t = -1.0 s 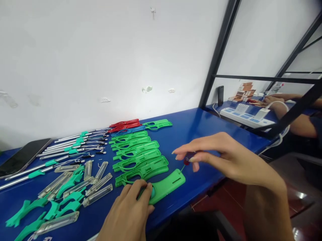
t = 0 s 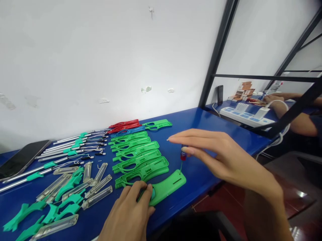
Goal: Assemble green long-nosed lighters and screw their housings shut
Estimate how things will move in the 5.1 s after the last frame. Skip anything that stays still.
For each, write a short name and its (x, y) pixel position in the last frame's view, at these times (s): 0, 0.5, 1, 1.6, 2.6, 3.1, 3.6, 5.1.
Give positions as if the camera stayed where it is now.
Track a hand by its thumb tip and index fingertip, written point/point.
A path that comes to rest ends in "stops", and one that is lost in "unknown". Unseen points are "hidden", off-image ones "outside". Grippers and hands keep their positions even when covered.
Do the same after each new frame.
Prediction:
small screwdriver with red and purple handle: (183, 156) (184, 155) (182, 157) (185, 154) (168, 147) stops
assembled green long-nosed lighter: (155, 193) (156, 193) (156, 194) (156, 193) (155, 196) (145, 198) (222, 121) (223, 129)
green lighter housing half: (158, 123) (158, 123) (158, 123) (158, 123) (158, 123) (158, 123) (158, 123) (175, 124)
green lighter housing half: (158, 125) (158, 125) (158, 125) (158, 125) (158, 125) (158, 125) (158, 125) (175, 126)
left hand: (139, 202)/(153, 189) (140, 202)/(153, 187) (141, 201)/(153, 188) (143, 202)/(153, 189) (141, 218)/(157, 194) (138, 206)/(158, 178) (80, 183)/(96, 164) (108, 181)/(118, 178)
right hand: (183, 152)/(169, 147) (175, 156)/(177, 155) (181, 150)/(174, 153) (169, 166)/(189, 156) (171, 137)/(176, 140) (164, 220)/(144, 185) (222, 127)/(223, 125) (176, 132)/(175, 126)

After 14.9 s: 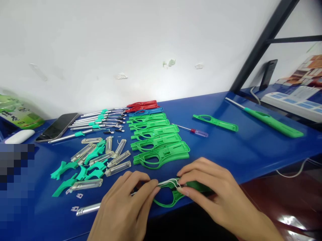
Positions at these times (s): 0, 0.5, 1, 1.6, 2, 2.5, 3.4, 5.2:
metal nozzle tube with teal slider and wires: (132, 195) (129, 196) (103, 199) stops
teal plastic trigger: (97, 151) (97, 151) (97, 151) (94, 152) (95, 152) (144, 177) (169, 193) (173, 188)
left hand: (151, 187)/(160, 183) (151, 187)/(160, 183) (78, 140)/(82, 143) (92, 146)/(94, 147) (100, 150)/(98, 149) (129, 172)/(137, 179) (145, 196)/(159, 198) (149, 194)/(167, 185)
right hand: (180, 188)/(180, 187) (181, 191)/(182, 192) (183, 195)/(182, 193) (184, 194)/(184, 191) (183, 193)/(183, 190) (184, 192)/(182, 191) (184, 192)/(182, 190) (187, 191)/(187, 190)

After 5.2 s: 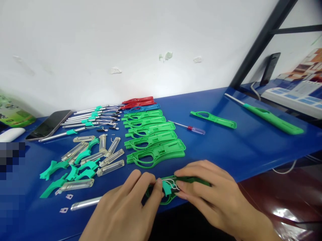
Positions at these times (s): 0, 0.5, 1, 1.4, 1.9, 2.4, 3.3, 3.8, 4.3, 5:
metal nozzle tube with teal slider and wires: (91, 203) (91, 203) (91, 203) (91, 203) (91, 203) (91, 203) (91, 203) (118, 195) (118, 194) (112, 195)
right hand: (181, 192)/(181, 191) (183, 194)/(179, 189) (182, 195)/(181, 193) (179, 189)/(180, 192) (177, 188)/(181, 194) (179, 195)/(176, 193) (181, 193)/(181, 190) (181, 192)/(169, 173) (181, 193)/(170, 180) (179, 195)/(172, 187)

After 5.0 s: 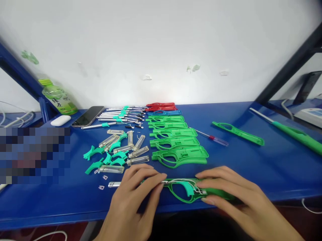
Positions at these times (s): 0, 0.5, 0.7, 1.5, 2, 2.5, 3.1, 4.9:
clear plastic fuel tank: (112, 169) (112, 169) (112, 169) (112, 169) (113, 169) (120, 153) (213, 194) (199, 133)
left hand: (154, 182)/(167, 178) (107, 130)/(112, 130) (115, 135)/(113, 139) (119, 154)/(121, 155) (114, 166)/(119, 167) (127, 155)/(131, 153) (196, 187)/(204, 168) (168, 140)/(154, 159)
right hand: (203, 196)/(196, 187) (216, 196)/(207, 181) (216, 193)/(205, 182) (213, 190)/(205, 183) (211, 190)/(204, 184) (222, 194)/(211, 185) (225, 198)/(223, 195) (199, 138)/(191, 128)

